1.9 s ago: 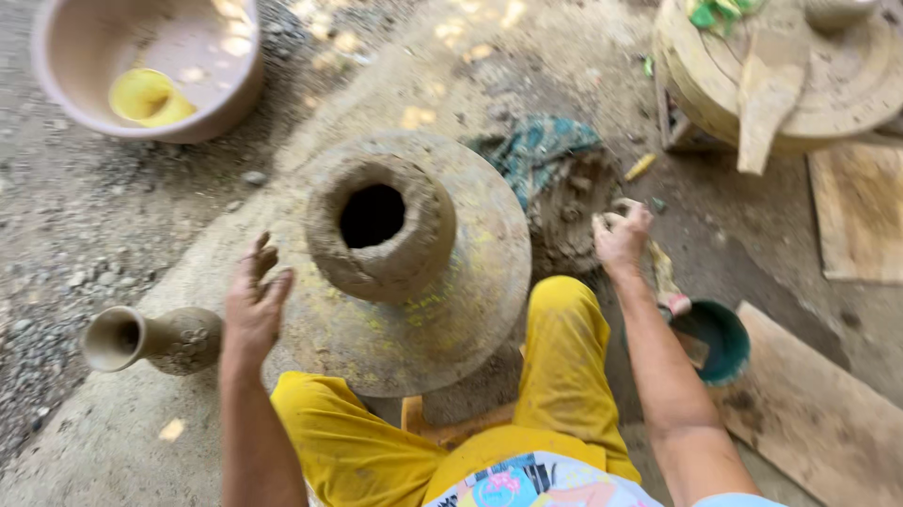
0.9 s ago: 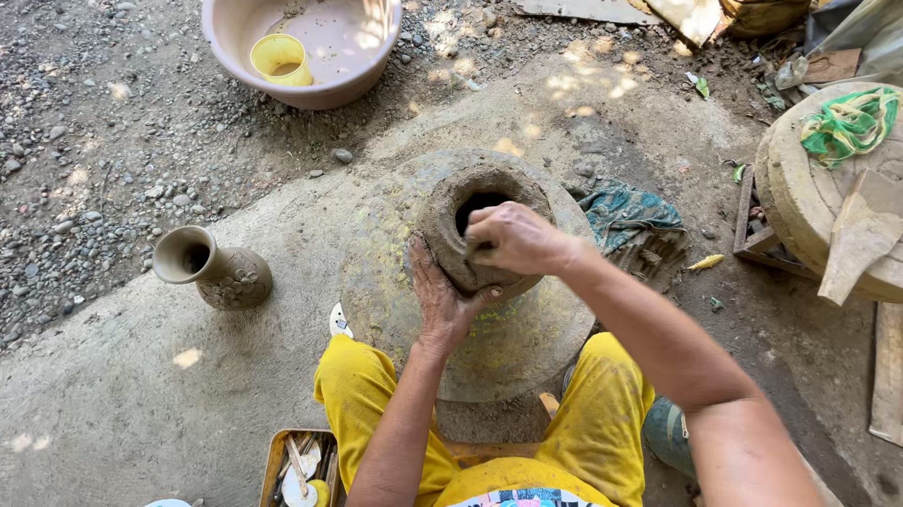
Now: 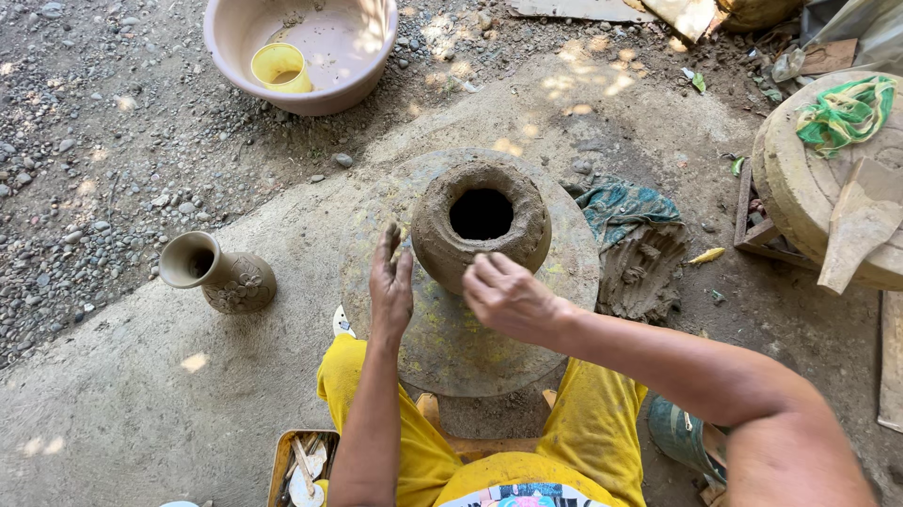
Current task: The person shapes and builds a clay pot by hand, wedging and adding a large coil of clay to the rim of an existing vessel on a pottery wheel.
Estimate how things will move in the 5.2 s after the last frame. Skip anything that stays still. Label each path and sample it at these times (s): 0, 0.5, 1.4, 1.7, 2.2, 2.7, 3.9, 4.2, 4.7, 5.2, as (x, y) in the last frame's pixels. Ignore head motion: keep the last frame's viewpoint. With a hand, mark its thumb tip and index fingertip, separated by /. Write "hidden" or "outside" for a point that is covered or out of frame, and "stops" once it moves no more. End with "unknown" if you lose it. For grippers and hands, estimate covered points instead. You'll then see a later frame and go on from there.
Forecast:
large wet clay pot: (481, 225) (485, 224) (485, 235) (489, 237) (489, 233) (496, 230) (475, 243) (486, 235) (472, 242) (467, 243)
left hand: (407, 250)/(389, 224) (458, 197)/(445, 166) (459, 204)/(444, 172) (459, 205)/(449, 171) (460, 202)/(444, 171) (478, 216)/(450, 158) (489, 184)/(520, 138) (494, 170)/(541, 136) (497, 182)/(532, 145) (486, 186)/(518, 142)
right hand: (484, 290)/(477, 276) (692, 214)/(705, 201) (660, 290)/(683, 258) (621, 244)/(645, 204) (489, 266)/(472, 243) (565, 325)/(565, 290) (508, 382)/(513, 365) (564, 333)/(556, 309) (507, 375)/(516, 363) (555, 329)/(556, 300)

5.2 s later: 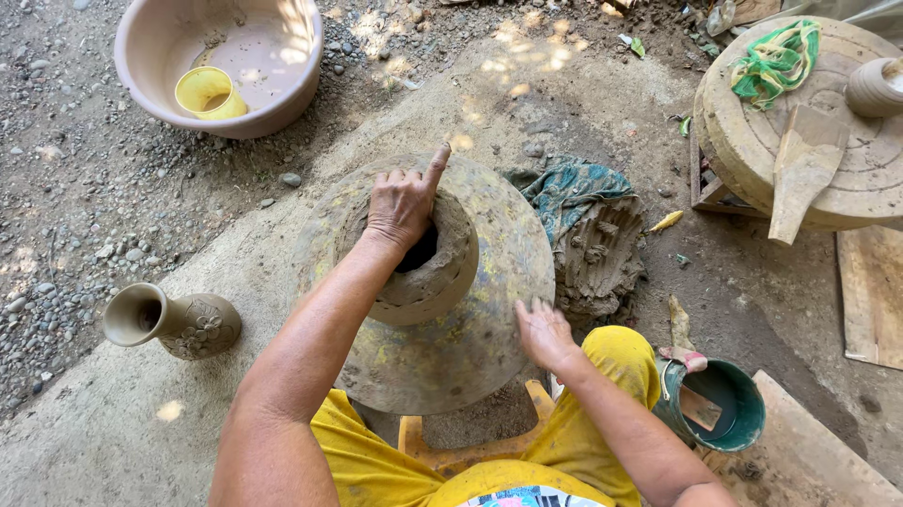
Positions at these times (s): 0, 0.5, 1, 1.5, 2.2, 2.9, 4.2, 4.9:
large wet clay pot: (411, 255) (407, 249) (406, 249) (407, 244) (405, 242) (413, 237) (416, 242) (418, 248)
left hand: (422, 190)/(444, 139) (419, 183)/(444, 136) (410, 189)/(425, 133) (405, 203)/(416, 129) (399, 199)/(406, 121) (421, 175)/(431, 113) (422, 171)/(441, 125) (424, 178)/(446, 127)
right hand: (522, 324)/(518, 294) (486, 375)/(490, 341) (519, 351)/(514, 320) (509, 347)/(510, 316) (517, 339)/(517, 323) (467, 397)/(471, 371) (516, 347)/(513, 311) (478, 411)/(475, 374)

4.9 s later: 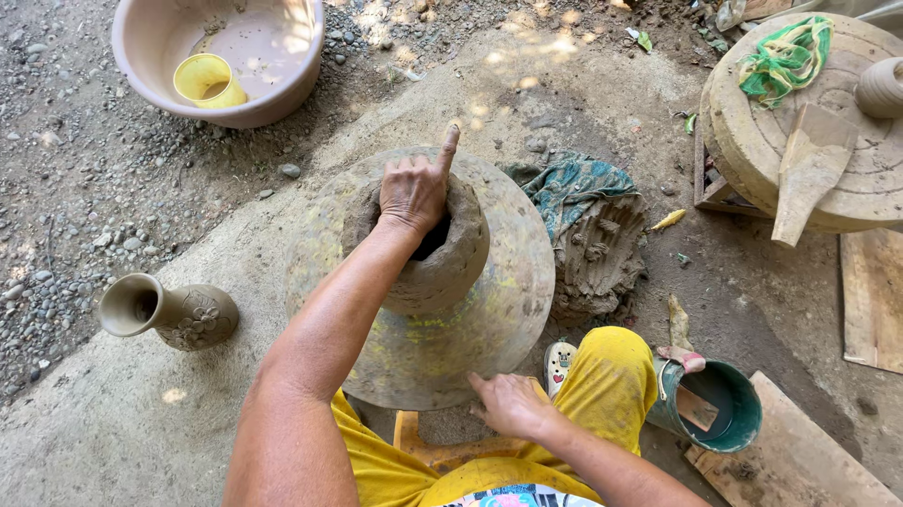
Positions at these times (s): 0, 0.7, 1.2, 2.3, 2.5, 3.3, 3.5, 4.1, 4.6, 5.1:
left hand: (427, 174)/(451, 122) (436, 175)/(465, 131) (429, 203)/(446, 133) (427, 192)/(447, 135) (418, 206)/(459, 153) (409, 210)/(417, 197) (412, 218)/(411, 218) (491, 450)/(463, 363) (299, 444)/(255, 363) (302, 172)/(335, 147)
right hand: (477, 409)/(474, 371) (497, 369)/(501, 336) (494, 350)/(497, 308) (495, 381)/(497, 342) (501, 370)/(504, 332) (490, 273)/(489, 241) (510, 281)/(508, 251) (777, 308)/(887, 288) (658, 342)/(680, 305) (507, 217)/(494, 185)

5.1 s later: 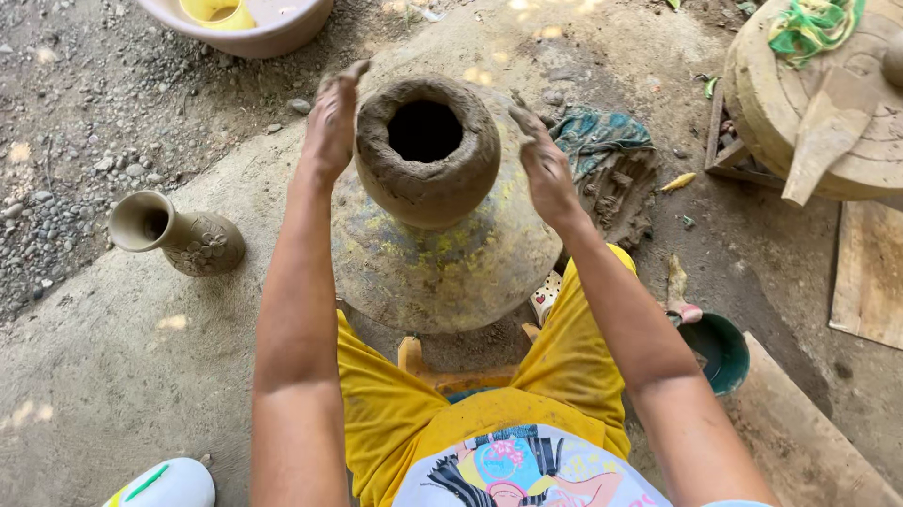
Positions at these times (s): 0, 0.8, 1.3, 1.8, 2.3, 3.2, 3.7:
large wet clay pot: (427, 149) (427, 149) (427, 149) (427, 149) (427, 149) (427, 149) (411, 171)
round pottery wheel with yellow flecks: (435, 208) (435, 208) (435, 208) (454, 189) (440, 183) (420, 214) (422, 219)
left hand: (338, 71)/(363, 60) (339, 54)/(348, 21) (337, 147)/(336, 138) (421, 327)/(412, 279) (421, 320)/(411, 276) (304, 238)/(259, 246) (443, 334)/(430, 337)
right hand: (528, 134)/(515, 109) (533, 76)/(517, 52) (626, 121)/(635, 84) (691, 352)/(695, 347) (646, 332)/(643, 330) (543, 234)/(538, 192) (401, 141)/(393, 84)

